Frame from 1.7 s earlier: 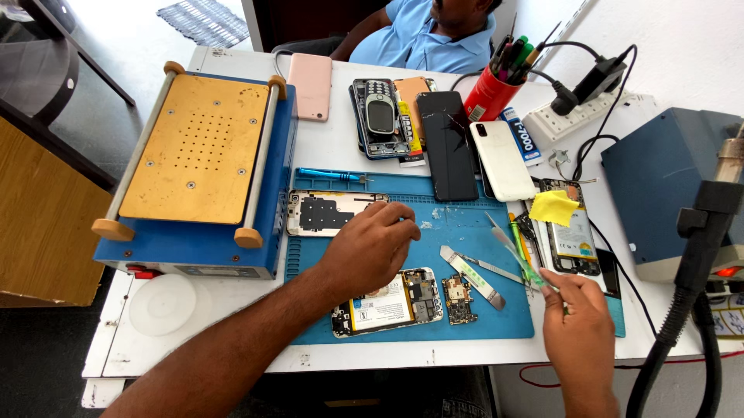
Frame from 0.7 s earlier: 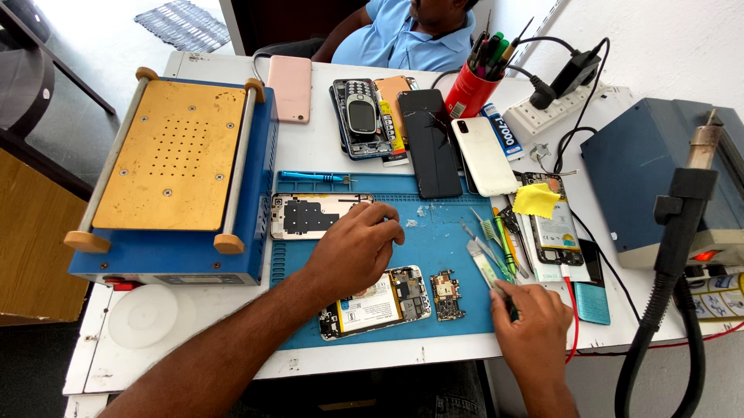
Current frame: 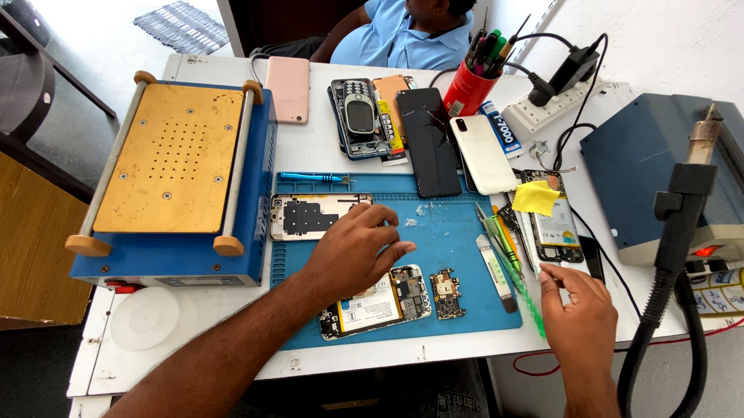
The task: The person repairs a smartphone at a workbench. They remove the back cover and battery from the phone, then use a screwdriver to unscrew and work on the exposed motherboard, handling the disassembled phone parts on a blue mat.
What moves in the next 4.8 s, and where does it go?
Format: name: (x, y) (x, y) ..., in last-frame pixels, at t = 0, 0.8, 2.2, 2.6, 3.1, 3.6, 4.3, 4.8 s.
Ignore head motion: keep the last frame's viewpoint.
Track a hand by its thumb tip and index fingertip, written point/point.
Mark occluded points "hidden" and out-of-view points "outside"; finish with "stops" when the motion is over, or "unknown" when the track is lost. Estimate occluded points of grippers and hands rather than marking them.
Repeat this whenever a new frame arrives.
left hand: (411, 251)/(395, 248) (402, 249)/(408, 249) (399, 256)/(400, 251) (401, 252)/(403, 246) (414, 273)/(419, 264) (418, 264)/(422, 257) (409, 267)/(414, 256) (333, 197)/(333, 183)
right hand: (541, 277)/(544, 270) (482, 299)/(484, 290) (466, 301)/(467, 290) (466, 299)/(468, 288) (476, 297)/(476, 289) (476, 306)/(477, 298) (476, 306)/(476, 298) (479, 299)/(479, 290)

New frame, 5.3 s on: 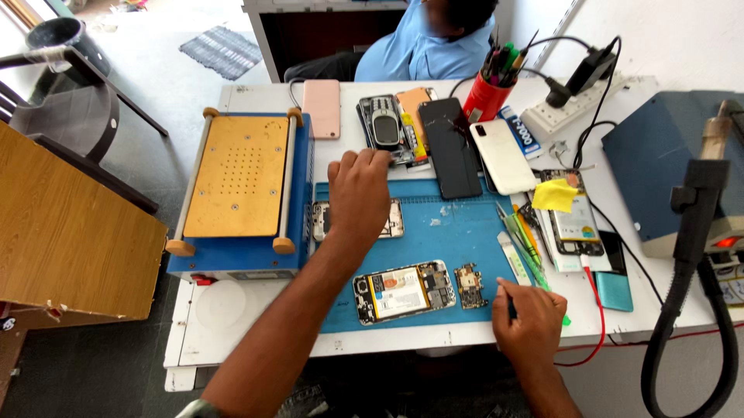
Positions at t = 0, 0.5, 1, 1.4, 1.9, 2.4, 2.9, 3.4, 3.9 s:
blue precision screwdriver: (368, 265) (402, 369) (432, 309) (383, 270) (382, 274) (363, 267) (365, 268) (361, 269) (354, 272)
left hand: (376, 175)/(388, 161) (384, 351)/(388, 328) (357, 331)/(339, 284) (366, 340)/(335, 281) (364, 331)/(336, 281) stops
right hand: (500, 289)/(500, 281) (407, 400)/(413, 353) (431, 316)/(427, 310) (375, 273)/(387, 250) (377, 277)/(386, 253) (349, 278)/(360, 246) (353, 278)/(365, 249) (350, 277)/(354, 252) (350, 283)/(348, 251)

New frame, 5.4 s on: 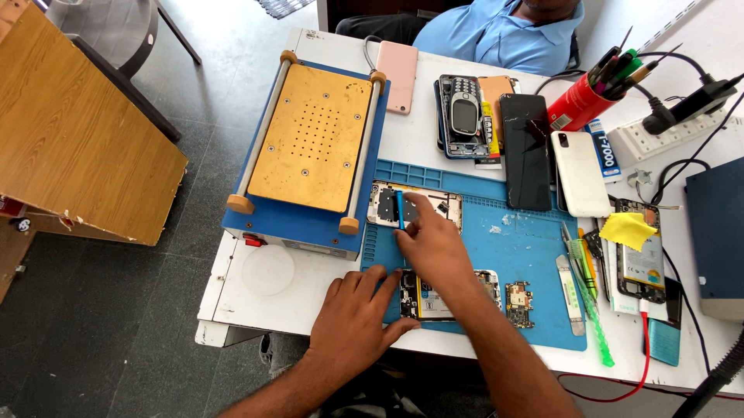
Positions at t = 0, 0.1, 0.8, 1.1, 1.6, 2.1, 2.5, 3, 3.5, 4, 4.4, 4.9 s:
blue precision screwdriver: (401, 216) (408, 213) (436, 265) (427, 265) (426, 261) (449, 263) (521, 295) (611, 318) (614, 321) (609, 320) stops
left hand: (415, 328)/(392, 275) (415, 328)/(393, 274) (412, 329)/(392, 272) (412, 328)/(391, 272) (413, 328)/(391, 272) (411, 321)/(391, 273) (393, 285)/(401, 269) (395, 287)/(403, 274) (396, 286)/(406, 274) (410, 277)/(407, 272) (411, 276)/(405, 271) (435, 207)/(423, 207)
right hand: (398, 235)/(408, 195) (404, 233)/(426, 187) (423, 276)/(455, 239) (419, 278)/(443, 238) (416, 275)/(441, 237) (437, 276)/(481, 233) (505, 301)/(572, 271) (594, 316)/(673, 317) (593, 320)/(676, 314) (591, 319)/(674, 314) (587, 319)/(667, 310) (584, 317)/(661, 307)

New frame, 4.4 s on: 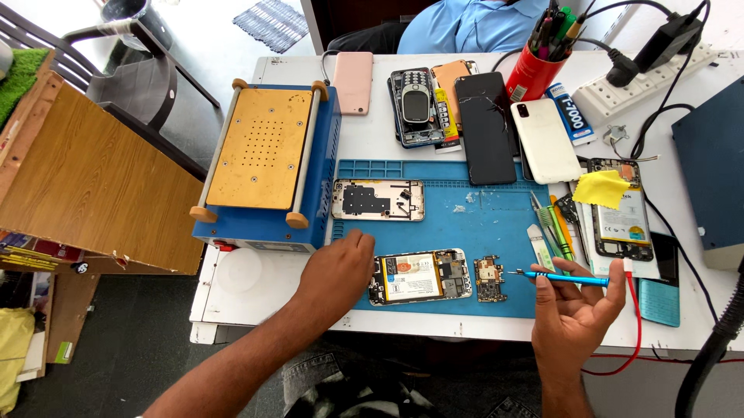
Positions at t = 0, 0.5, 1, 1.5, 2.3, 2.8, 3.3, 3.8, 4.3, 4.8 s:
blue precision screwdriver: (560, 278) (559, 277) (514, 292) (401, 290) (363, 293) (358, 294) (353, 295) (362, 288) (371, 283) (363, 286)
left hand: (368, 261)/(361, 256) (386, 194)/(375, 196) (374, 321)/(363, 258) (368, 307)/(351, 243) (361, 306)/(346, 242) (362, 307)/(344, 242) (361, 309)/(344, 241) (360, 308)/(351, 250) (360, 305)/(355, 274) (361, 305)/(355, 274)
right hand: (545, 281)/(617, 260) (542, 280)/(610, 258) (499, 294)/(569, 272) (397, 302)/(420, 261) (364, 310)/(360, 278) (358, 305)/(350, 288) (367, 302)/(355, 285) (358, 303)/(354, 283) (369, 303)/(366, 280) (368, 304)/(367, 272)

